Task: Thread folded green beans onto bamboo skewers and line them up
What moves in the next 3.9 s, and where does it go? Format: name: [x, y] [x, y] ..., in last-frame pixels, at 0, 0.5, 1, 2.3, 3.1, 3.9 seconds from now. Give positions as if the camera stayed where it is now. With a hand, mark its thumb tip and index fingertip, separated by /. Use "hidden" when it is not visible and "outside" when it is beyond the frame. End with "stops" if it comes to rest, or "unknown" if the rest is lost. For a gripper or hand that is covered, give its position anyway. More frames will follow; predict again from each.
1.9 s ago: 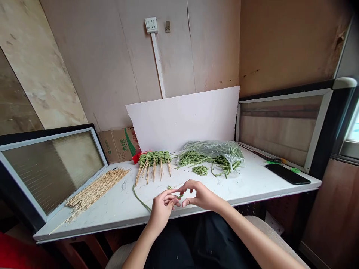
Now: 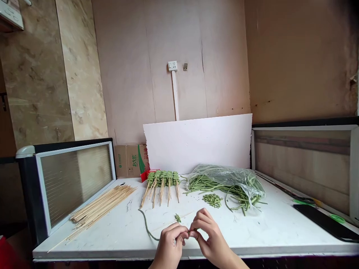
long green bean: [157, 239] [158, 240] [159, 238] [159, 238] [159, 236] [159, 231]
left hand: [185, 230]/[190, 240] [187, 235]/[188, 249] [191, 234]/[187, 247] [189, 229]/[186, 227] [187, 228]/[189, 229] [186, 235]/[187, 240]
right hand: [192, 230]/[191, 235] [191, 234]/[192, 240] [192, 234]/[190, 239] [186, 238]/[182, 225] [192, 227]/[188, 228] [188, 231]/[189, 238]

